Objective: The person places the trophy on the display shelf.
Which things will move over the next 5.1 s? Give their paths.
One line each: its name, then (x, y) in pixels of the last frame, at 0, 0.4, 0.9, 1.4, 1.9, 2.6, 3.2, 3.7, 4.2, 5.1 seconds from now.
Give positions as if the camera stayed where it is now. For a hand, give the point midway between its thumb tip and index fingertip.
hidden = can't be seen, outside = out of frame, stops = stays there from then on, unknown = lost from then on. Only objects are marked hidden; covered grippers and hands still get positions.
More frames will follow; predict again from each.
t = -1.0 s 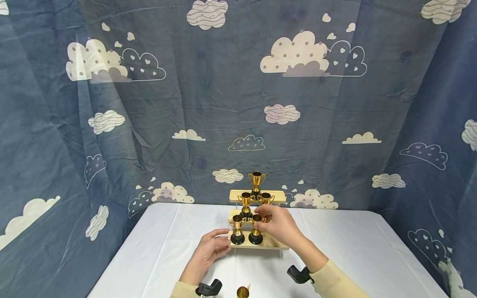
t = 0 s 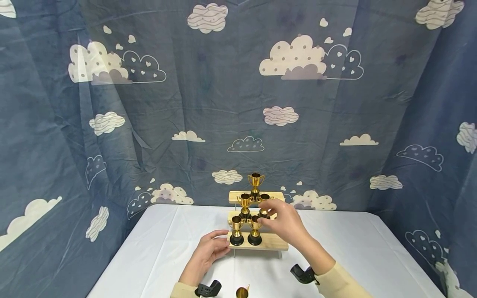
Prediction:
right hand: (265, 212) (265, 212) (264, 217) (259, 229) (251, 241) (243, 269) (240, 282) (240, 290) (241, 294) (242, 295)

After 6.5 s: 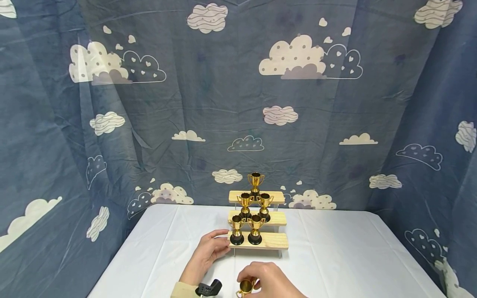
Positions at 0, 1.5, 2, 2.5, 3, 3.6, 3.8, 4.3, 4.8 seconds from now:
small gold trophy with black base: (247, 291) (257, 280) (261, 271) (266, 263) (270, 255) (274, 249) (276, 247) (278, 243) (279, 238)
right hand: (246, 288) (257, 270) (262, 261) (267, 252) (272, 244) (276, 239) (277, 237) (279, 233) (281, 228)

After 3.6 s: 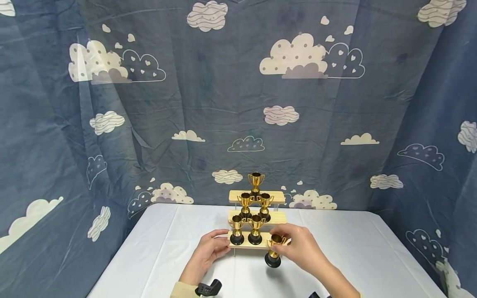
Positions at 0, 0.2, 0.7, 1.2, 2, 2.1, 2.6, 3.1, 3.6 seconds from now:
small gold trophy with black base: (274, 251) (276, 249) (278, 244) (279, 239) (277, 234) stops
right hand: (276, 240) (277, 238) (280, 234) (281, 229) (280, 223) stops

